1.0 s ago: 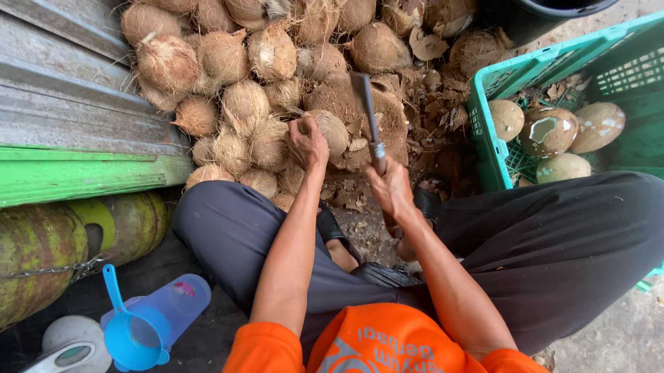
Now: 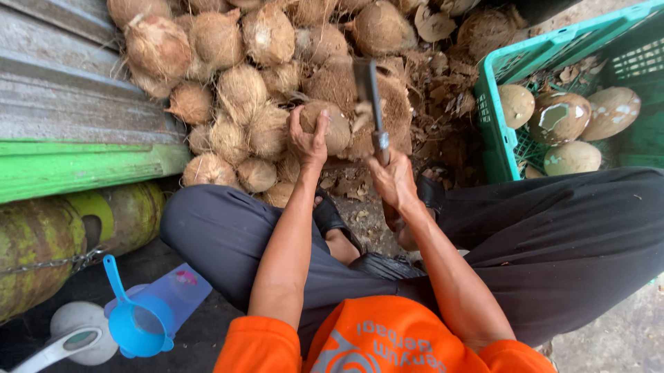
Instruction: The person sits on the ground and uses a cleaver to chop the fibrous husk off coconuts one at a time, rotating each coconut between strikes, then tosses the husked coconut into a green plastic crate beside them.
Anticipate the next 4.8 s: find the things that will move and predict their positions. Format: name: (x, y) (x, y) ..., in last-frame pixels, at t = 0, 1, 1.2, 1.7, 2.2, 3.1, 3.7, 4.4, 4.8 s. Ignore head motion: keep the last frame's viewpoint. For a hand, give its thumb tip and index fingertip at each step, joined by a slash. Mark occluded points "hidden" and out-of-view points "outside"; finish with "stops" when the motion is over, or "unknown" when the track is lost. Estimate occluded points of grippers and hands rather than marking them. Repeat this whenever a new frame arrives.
cleaver with wooden handle: (377, 117) (361, 142) (358, 144) (423, 106) (383, 108) (389, 106) (352, 127) stops
left hand: (322, 110)/(304, 102) (309, 106)/(299, 98) (308, 106)/(281, 108) (353, 131)/(319, 99) (314, 94)/(318, 98) stops
right hand: (365, 154)/(376, 168) (359, 176)/(367, 181) (356, 174)/(364, 177) (408, 138)/(411, 139) (377, 151)/(386, 157) (364, 150)/(366, 162) (352, 159)/(362, 167) stops

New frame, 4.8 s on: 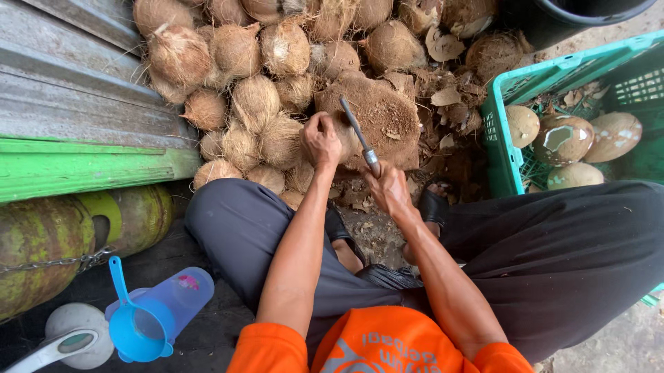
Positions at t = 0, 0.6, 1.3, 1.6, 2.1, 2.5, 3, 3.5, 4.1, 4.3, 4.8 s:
small brown coconut: (335, 138) (337, 137) (346, 139) (342, 138) (340, 142) (339, 139) (346, 145) (348, 137) (349, 133) (354, 139) (361, 151)
cleaver with wooden handle: (361, 140) (384, 142) (391, 133) (374, 140) (371, 143) (373, 145) (400, 142) (398, 125) (388, 143) (389, 129) (416, 139)
left hand: (325, 109)/(328, 114) (348, 112)/(324, 112) (343, 109)/(336, 114) (341, 111)/(337, 123) (339, 110)/(333, 116) (337, 111)/(333, 121) (342, 120)/(329, 114) (348, 116)/(334, 111) (348, 121)/(345, 121) (352, 121)/(338, 117) (365, 129)/(350, 121)
right hand: (364, 167)/(368, 174) (370, 175)/(383, 187) (379, 166)/(384, 178) (373, 171)/(379, 180) (370, 170)/(377, 175) (375, 168)/(376, 179) (387, 177)/(394, 180) (387, 167)/(393, 175) (385, 175)/(393, 181) (388, 174)/(390, 180) (403, 181)/(408, 188)

